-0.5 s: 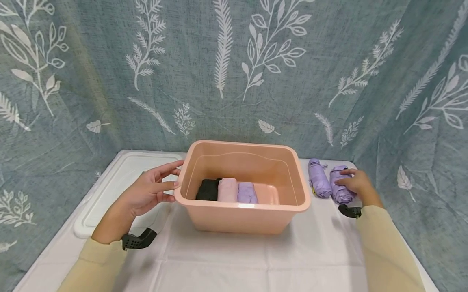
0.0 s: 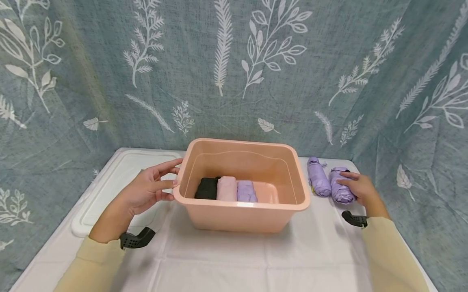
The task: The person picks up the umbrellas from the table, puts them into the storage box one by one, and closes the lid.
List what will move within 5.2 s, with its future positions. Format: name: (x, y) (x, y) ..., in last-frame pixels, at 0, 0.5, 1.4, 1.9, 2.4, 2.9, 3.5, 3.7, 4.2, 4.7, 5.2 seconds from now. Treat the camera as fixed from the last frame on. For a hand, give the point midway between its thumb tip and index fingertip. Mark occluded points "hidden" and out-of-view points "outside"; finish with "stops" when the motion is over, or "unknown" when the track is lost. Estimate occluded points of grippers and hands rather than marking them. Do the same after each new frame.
thick lavender folded umbrella with black trim: (341, 185) (342, 183) (339, 178) (336, 173) (332, 168) (322, 166) (301, 162) (294, 162) (281, 161) (271, 160) (264, 163)
right hand: (326, 176) (327, 172) (325, 170) (322, 166) (318, 161) (308, 159) (286, 156) (279, 155) (265, 153) (255, 152) (246, 154)

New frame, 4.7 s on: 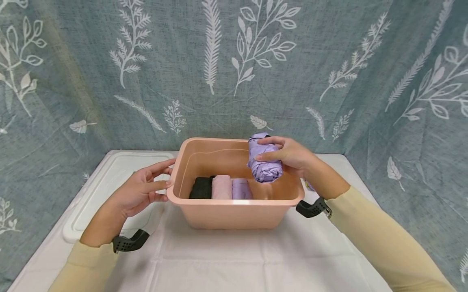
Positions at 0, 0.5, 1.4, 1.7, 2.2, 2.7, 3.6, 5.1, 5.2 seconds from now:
thick lavender folded umbrella with black trim: (264, 157) (257, 160) (250, 175) (250, 180) (252, 187) (250, 190) (251, 187) (257, 189) (257, 189)
right hand: (247, 150) (239, 152) (230, 169) (229, 174) (230, 182) (231, 185) (239, 190) (240, 174) (240, 173)

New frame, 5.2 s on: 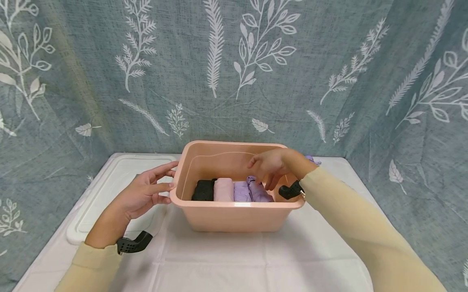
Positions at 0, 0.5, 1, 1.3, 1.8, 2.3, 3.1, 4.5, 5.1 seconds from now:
slim lavender folded umbrella with yellow tag: (312, 161) (312, 161) (312, 161) (312, 161) (312, 161) (312, 161) (311, 173) (314, 171) (315, 172)
right hand: (242, 175) (251, 160) (265, 152) (281, 144) (305, 143) (311, 150) (300, 163) (298, 168) (298, 168)

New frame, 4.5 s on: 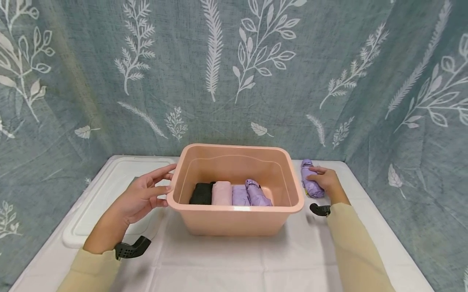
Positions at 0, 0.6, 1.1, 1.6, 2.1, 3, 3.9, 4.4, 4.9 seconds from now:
right hand: (297, 171) (297, 172) (295, 172) (295, 172) (299, 173) (298, 174) (300, 174) (299, 169) (293, 160)

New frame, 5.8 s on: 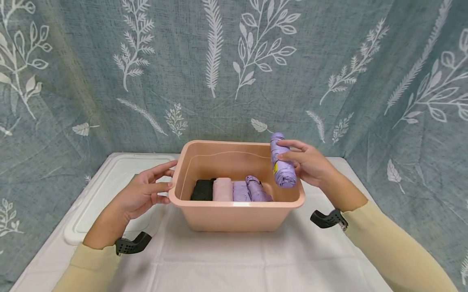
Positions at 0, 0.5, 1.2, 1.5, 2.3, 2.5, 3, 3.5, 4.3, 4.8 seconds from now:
slim lavender folded umbrella with yellow tag: (282, 161) (272, 163) (265, 176) (264, 180) (268, 189) stops
right hand: (266, 150) (253, 152) (244, 167) (243, 172) (248, 186) (247, 189) (250, 179) (251, 174) (268, 163) (282, 195)

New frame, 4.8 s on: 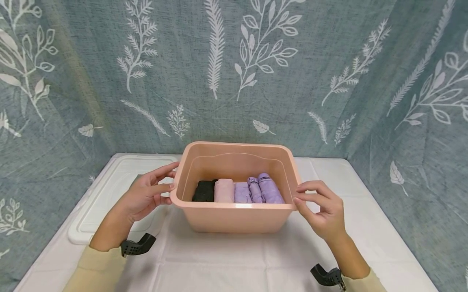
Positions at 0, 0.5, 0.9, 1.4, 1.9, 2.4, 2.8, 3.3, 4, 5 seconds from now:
left hand: (172, 172) (171, 172) (166, 171) (138, 168) (126, 172) (130, 179) (133, 184) stops
right hand: (283, 196) (282, 204) stops

